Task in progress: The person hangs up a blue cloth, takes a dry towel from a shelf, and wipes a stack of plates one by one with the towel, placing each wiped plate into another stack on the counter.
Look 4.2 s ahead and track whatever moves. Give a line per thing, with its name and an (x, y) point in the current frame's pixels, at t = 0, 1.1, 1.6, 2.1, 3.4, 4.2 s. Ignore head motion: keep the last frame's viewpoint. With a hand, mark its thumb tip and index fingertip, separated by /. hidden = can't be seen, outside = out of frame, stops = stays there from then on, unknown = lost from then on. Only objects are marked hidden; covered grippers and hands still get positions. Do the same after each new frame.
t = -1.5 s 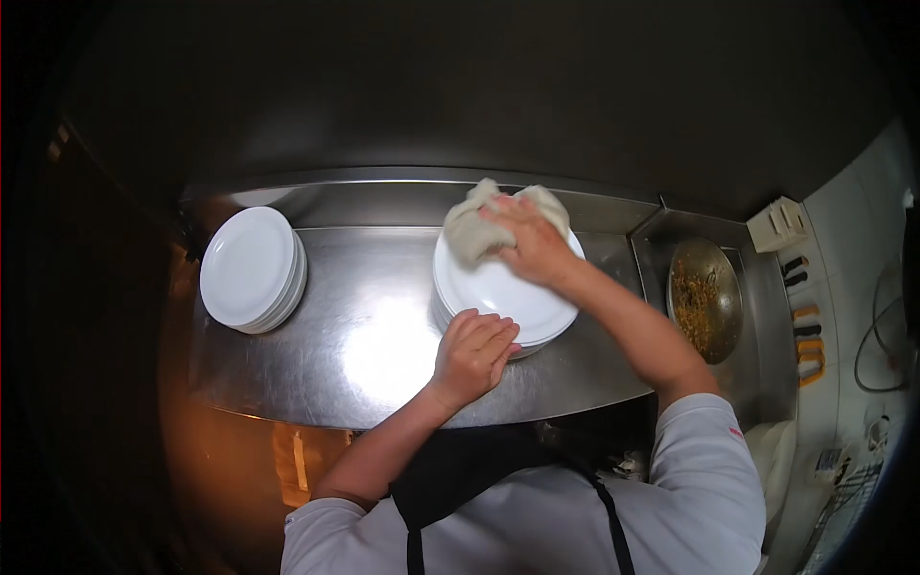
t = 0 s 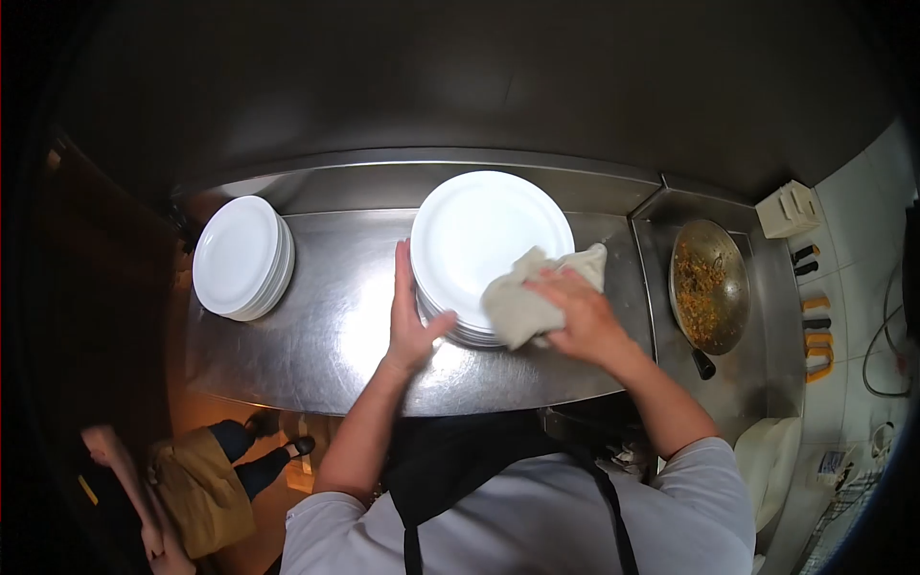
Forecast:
beige towel: (535, 295) (498, 367) (424, 341) (376, 322) (305, 363) (282, 521)
white round plate: (492, 250) (433, 222) (334, 295) (260, 266) (333, 408) (251, 345)
left hand: (460, 310)/(403, 242) (371, 221)/(380, 215) (292, 286)/(307, 273) (214, 304)/(223, 295) (298, 320)/(326, 313) (271, 341)/(303, 341)
right hand: (539, 331)/(527, 284) (510, 321)/(494, 279) (394, 385)/(382, 347) (355, 360)/(339, 314) (308, 425)/(288, 379) (291, 521)/(228, 466)

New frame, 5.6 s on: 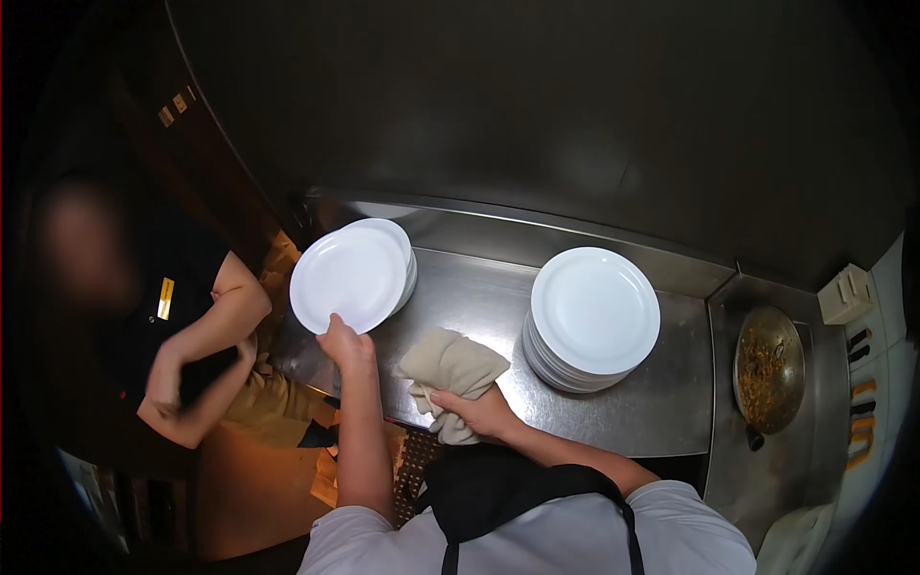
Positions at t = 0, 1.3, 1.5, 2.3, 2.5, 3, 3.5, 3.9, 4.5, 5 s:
beige towel: (451, 374) (531, 348) (637, 288) (613, 273) (618, 336) (584, 273) (619, 338) (579, 270) (650, 289) (703, 261)
white round plate: (348, 282) (360, 263) stops
white round plate: (595, 309) (595, 309) (595, 309) (595, 309) (595, 309) (595, 309) (595, 309) (595, 309) (597, 310) (619, 283)
left hand: (334, 311)/(326, 306) (356, 290)/(327, 306) (487, 337)/(479, 315) (591, 377)/(587, 364) (588, 379)/(583, 367) (597, 369)/(546, 315) (598, 372)/(534, 310) (597, 373)/(536, 315) (571, 295)/(542, 274) (575, 271)/(558, 263)
right hand: (435, 396)/(439, 368) (523, 375)/(522, 352) (621, 322)/(627, 291) (616, 304)/(608, 261) (632, 374)/(629, 331) (569, 301)/(582, 251) (631, 379)/(617, 332) (564, 315)/(567, 261) (645, 317)/(661, 288) (691, 286)/(694, 261)

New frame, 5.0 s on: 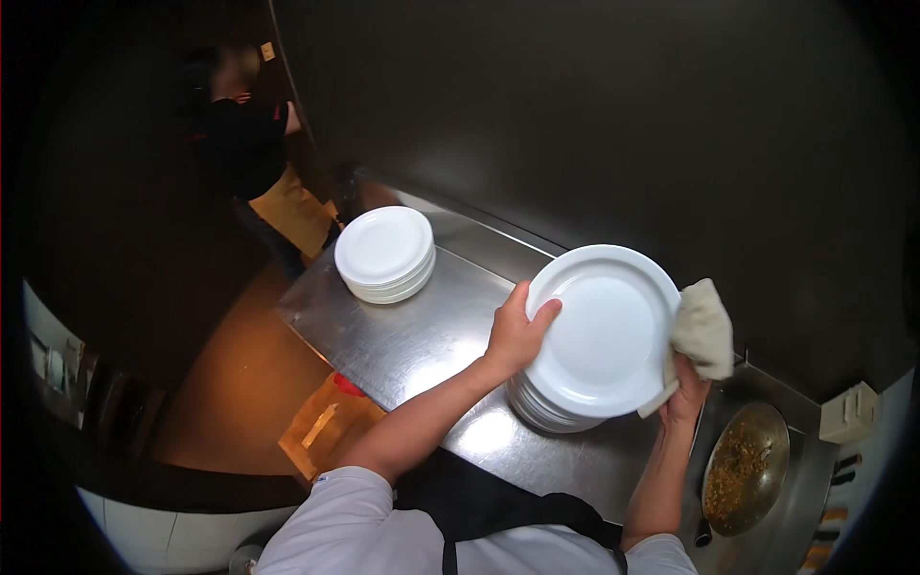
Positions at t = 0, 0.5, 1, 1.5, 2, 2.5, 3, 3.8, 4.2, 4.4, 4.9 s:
beige towel: (699, 333) (573, 360) (282, 344) (255, 313) (257, 309) (278, 397) (283, 404) (189, 345) (224, 365) (285, 379) (243, 382)
white round plate: (602, 331) (467, 385) (268, 400) (223, 329) (243, 301) (278, 355) (258, 348) (208, 387) (229, 407) (263, 407) (233, 386)
left hand: (559, 305)/(548, 293) (419, 349)/(420, 335) (233, 371)/(238, 370) (190, 328)/(189, 328) (277, 449)/(288, 446) (146, 286)/(156, 253) (212, 358)/(217, 345) (202, 363)/(203, 346) (216, 388)/(228, 371) (231, 398)/(244, 386) (217, 358)/(222, 360)
right hand: (677, 356)/(690, 332) (491, 392)/(496, 355) (255, 374)/(259, 350) (243, 331)/(250, 315) (246, 317)/(252, 315) (267, 392)/(281, 380) (272, 394)/(284, 387) (191, 365)/(194, 338) (224, 385)/(229, 361) (275, 391)/(286, 374) (230, 394)/(242, 369)

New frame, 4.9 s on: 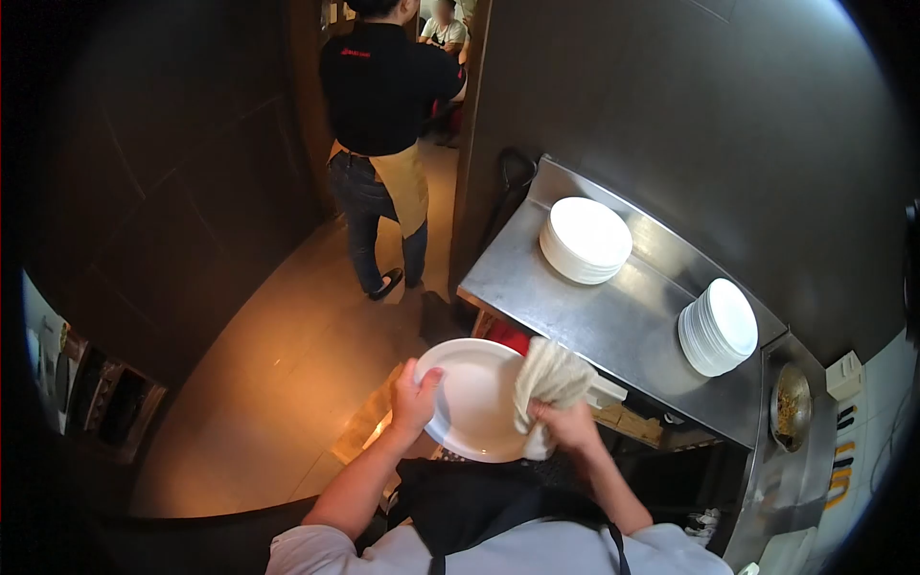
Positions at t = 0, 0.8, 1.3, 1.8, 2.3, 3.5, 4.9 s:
beige towel: (552, 385) (517, 293) (463, 332) (496, 378) (545, 281) (525, 357) (659, 410)
white round plate: (476, 400) (477, 392) (409, 382) (440, 361) (476, 321) (525, 293) (516, 241)
left hand: (439, 367)/(434, 368) (452, 346)/(468, 351) (450, 356)/(469, 363) (404, 314)/(424, 321) (417, 340)/(426, 317) (469, 326)/(482, 307) (473, 254)/(469, 255)
right hand: (525, 408)/(535, 371) (494, 340)/(486, 327) (434, 377)/(432, 343) (467, 414)/(470, 378) (529, 308)/(562, 270) (498, 379)/(525, 331) (676, 416)/(660, 399)

